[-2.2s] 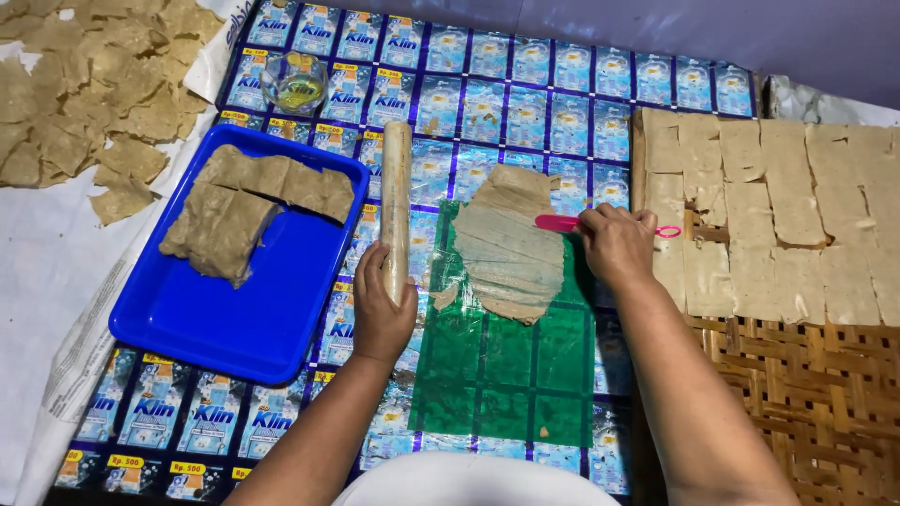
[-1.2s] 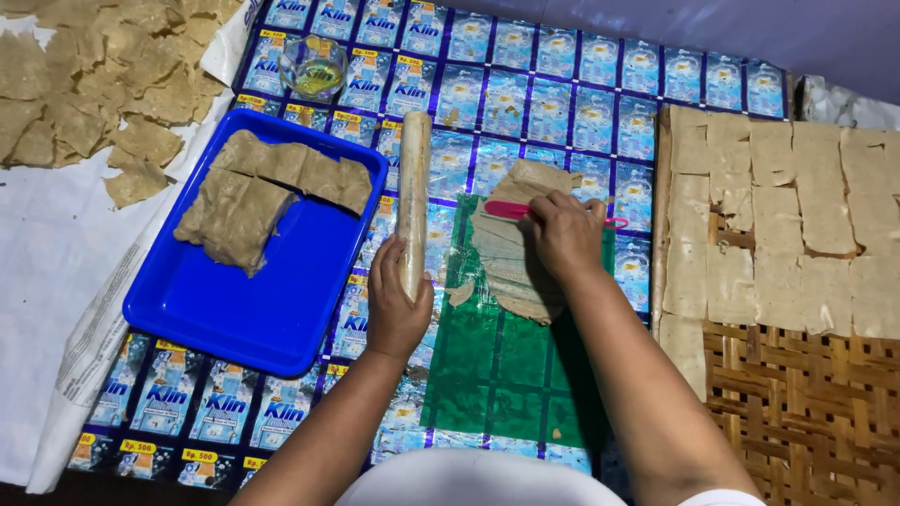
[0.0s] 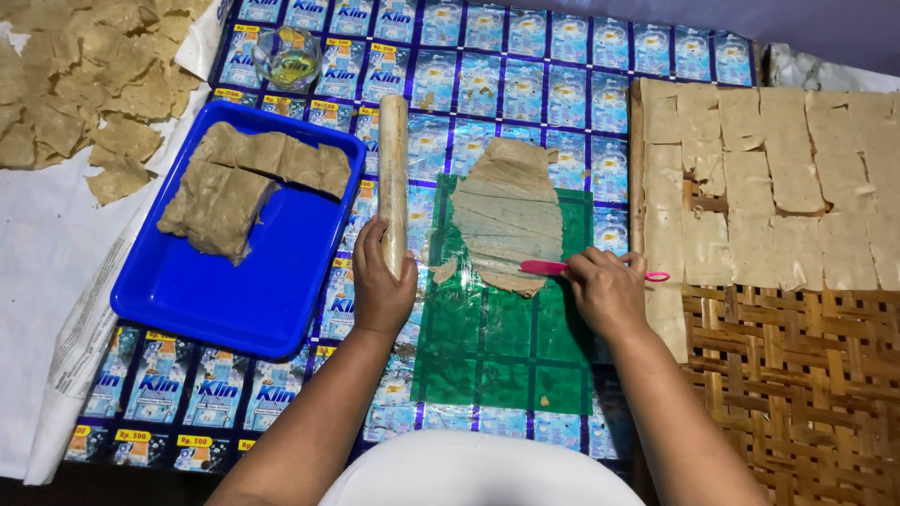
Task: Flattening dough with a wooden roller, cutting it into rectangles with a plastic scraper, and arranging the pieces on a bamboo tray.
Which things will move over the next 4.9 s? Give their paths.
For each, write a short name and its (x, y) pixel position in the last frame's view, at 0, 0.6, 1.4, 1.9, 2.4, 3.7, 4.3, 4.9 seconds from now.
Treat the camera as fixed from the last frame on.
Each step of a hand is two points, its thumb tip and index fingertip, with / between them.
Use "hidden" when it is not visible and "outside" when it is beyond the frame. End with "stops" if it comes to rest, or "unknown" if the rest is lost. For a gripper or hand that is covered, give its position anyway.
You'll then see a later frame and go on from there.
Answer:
pink plastic scraper: (585, 271) (530, 275) (565, 330) (550, 330) (544, 328) (548, 288) (504, 325) (501, 286)
narrow dough scrap: (512, 284) (497, 283) (500, 312) stops
right hand: (572, 276)/(572, 276) (518, 282)/(518, 277) (550, 327)/(556, 330) (535, 328)/(543, 328) (539, 312)/(549, 315) (543, 271)/(553, 274) (499, 306)/(507, 309) (498, 267)/(506, 271)

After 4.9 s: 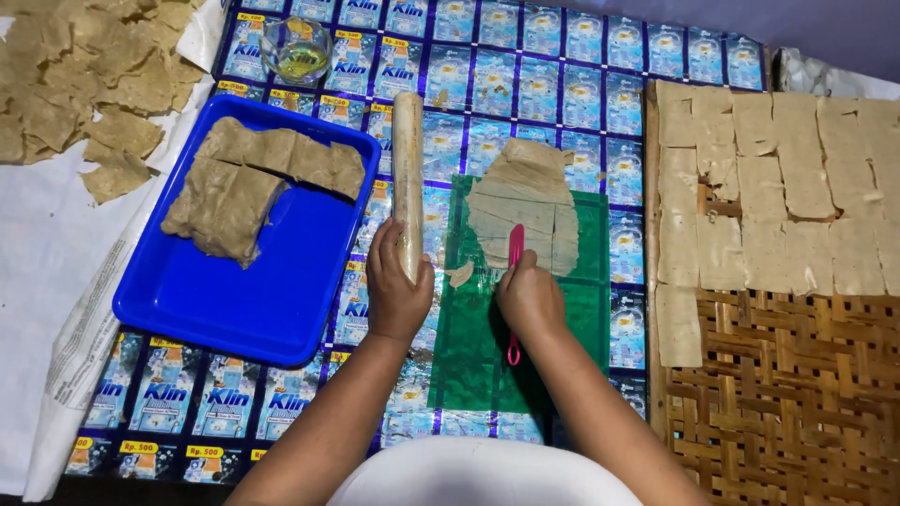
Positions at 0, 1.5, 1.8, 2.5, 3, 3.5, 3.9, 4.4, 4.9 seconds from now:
wooden rolling pin: (409, 187) (405, 189) (405, 192) (397, 195) (388, 192) stops
pink plastic scraper: (515, 288) (603, 228) (616, 194) (582, 252) (564, 270) (588, 279) (607, 264) stops
rectangular dough piece: (534, 235) (534, 235) (534, 235) (534, 235) (539, 242) (527, 250) (526, 252) (519, 248) (518, 255)
left hand: (423, 257)/(404, 224) (425, 259)/(405, 225) (424, 261)/(404, 227) (458, 283)/(454, 255) (482, 216)/(502, 230) (473, 236)/(492, 241) (474, 241)/(492, 244) (474, 239)/(493, 243) (485, 238)/(497, 247)
right hand: (513, 268)/(520, 272) (603, 223)/(584, 214) (621, 184)/(600, 190) (580, 237)/(582, 244) (563, 262)/(564, 266) (590, 295)/(601, 265) (558, 265)/(557, 258) (534, 258)/(542, 257) (495, 285)/(499, 283)

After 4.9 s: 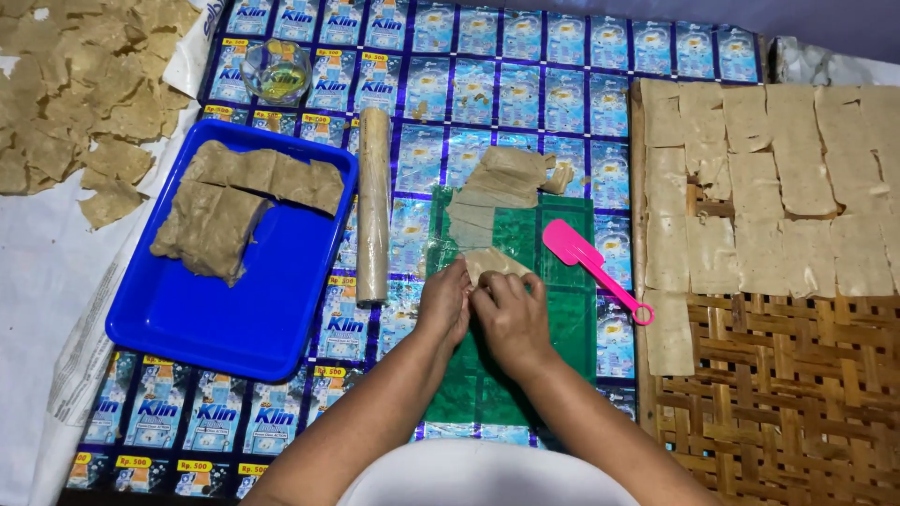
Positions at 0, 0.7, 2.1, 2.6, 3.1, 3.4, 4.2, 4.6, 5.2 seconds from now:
rectangular dough piece: (494, 266) (487, 283) (565, 324) (700, 340) (741, 321) (739, 330) (734, 334) stops
left hand: (464, 250)/(477, 258) (456, 279)/(461, 276) (549, 306)/(552, 291) (580, 346)/(575, 316) (523, 360)/(536, 334) (525, 362)/(538, 338) (520, 359)/(535, 335) stops
right hand: (471, 297)/(475, 295) (601, 297)/(608, 265) (644, 334)/(605, 329) (744, 313)/(712, 329) (780, 350)/(779, 350) (769, 357)/(771, 355) (735, 379)/(762, 344) (730, 386)/(771, 343) (741, 404)/(802, 377)

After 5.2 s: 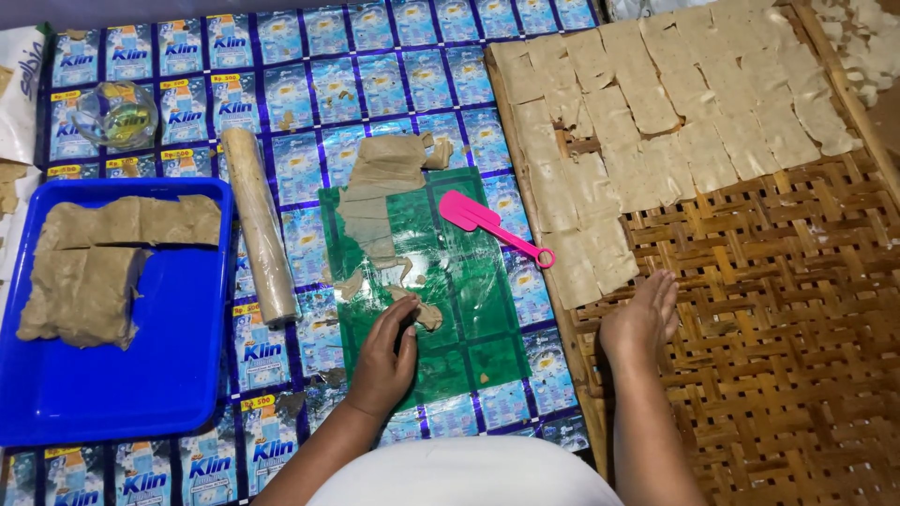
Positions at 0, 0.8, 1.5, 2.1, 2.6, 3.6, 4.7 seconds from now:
pink plastic scraper: (494, 229) (478, 249) (410, 222) (393, 313) (396, 214) (430, 207) (427, 197)
flattened dough sheet: (378, 180) (378, 180) (384, 179) (364, 177) (377, 169) (381, 161) (380, 181)
left hand: (412, 328)/(420, 301) (360, 333)/(356, 304) (361, 328)/(350, 302) (335, 327)/(315, 293) (338, 331)/(319, 295) (403, 225)/(399, 223) (355, 248)/(363, 224)
right hand: (625, 310)/(664, 271) (514, 266)/(478, 245) (422, 226)/(408, 219) (427, 327)/(403, 312) (409, 218)/(401, 203) (459, 233)/(429, 210) (454, 206)/(423, 209)

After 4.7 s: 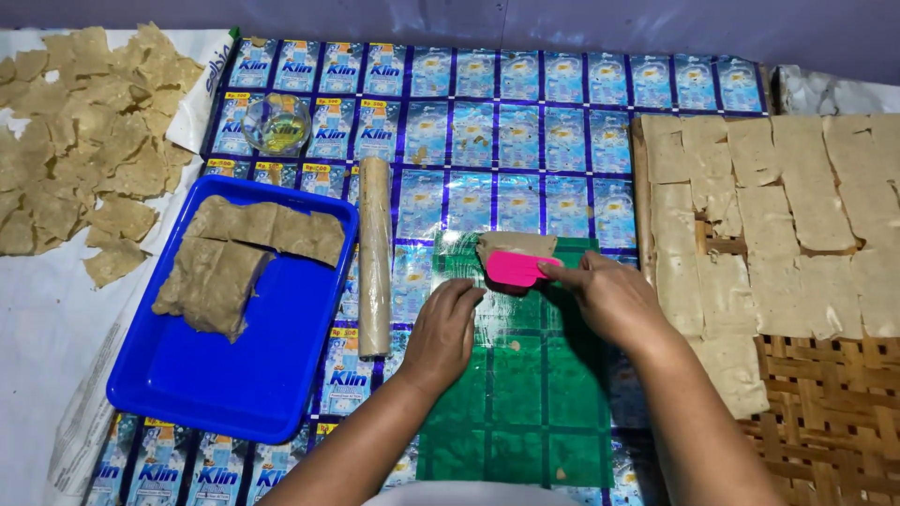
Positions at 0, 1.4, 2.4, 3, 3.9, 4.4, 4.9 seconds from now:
wooden rolling pin: (374, 256) (419, 279) (512, 267) (517, 259) (516, 268) (515, 271) (508, 315)
pink plastic scraper: (555, 274) (487, 407) stops
flattened dough sheet: (516, 253) (514, 282) stops
left hand: (471, 309)/(485, 288) (384, 353)/(370, 304) (472, 247)/(457, 252) (474, 224)/(469, 188) (472, 235)/(468, 204) (470, 248)/(466, 214) (464, 342)/(464, 299)
right hand: (579, 287)/(544, 280) (562, 350)/(549, 330) (570, 245)/(579, 265) (575, 235)/(584, 200) (573, 246)/(588, 208) (558, 244)/(568, 217) (552, 346)/(578, 300)

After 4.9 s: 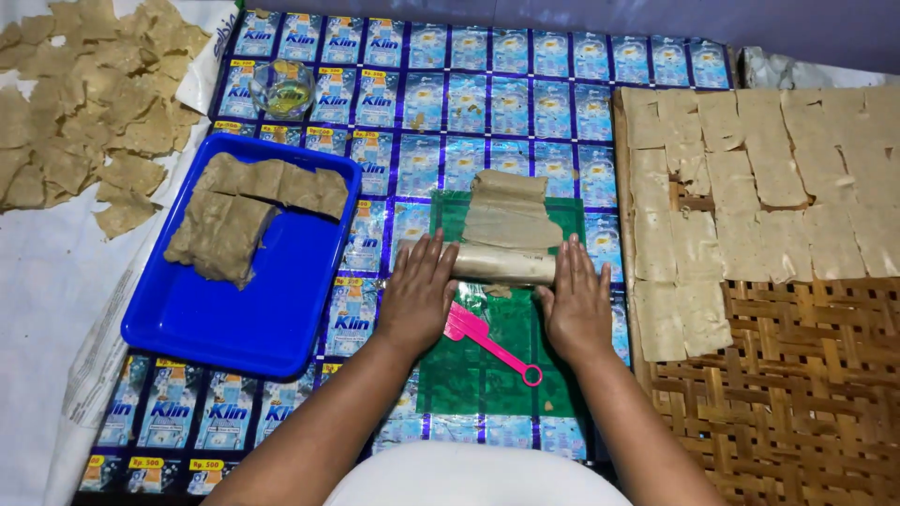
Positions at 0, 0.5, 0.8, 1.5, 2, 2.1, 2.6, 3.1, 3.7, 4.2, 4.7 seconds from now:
wooden rolling pin: (498, 264) (504, 258) (493, 285) (498, 234) (486, 273) (486, 273) (494, 221) (492, 216) (484, 245) (486, 251) (490, 269)
left hand: (456, 283)/(456, 243) (468, 261)/(455, 228) (463, 318)/(450, 276) (465, 202)/(451, 177) (439, 290)/(445, 251) (445, 296)/(442, 255) (458, 187)/(448, 158) (452, 185)/(444, 154) (448, 250)/(441, 214) (451, 231)/(437, 231) (457, 235)/(449, 203)
right hand: (538, 290)/(563, 246) (537, 263)/(562, 223) (533, 322)/(558, 275) (535, 199)/(554, 174) (539, 292)/(547, 254) (524, 303)/(544, 261) (530, 193)/(549, 165) (526, 188)/(544, 156) (521, 255)/(547, 213) (531, 240)/(546, 222) (526, 230)/(537, 203)

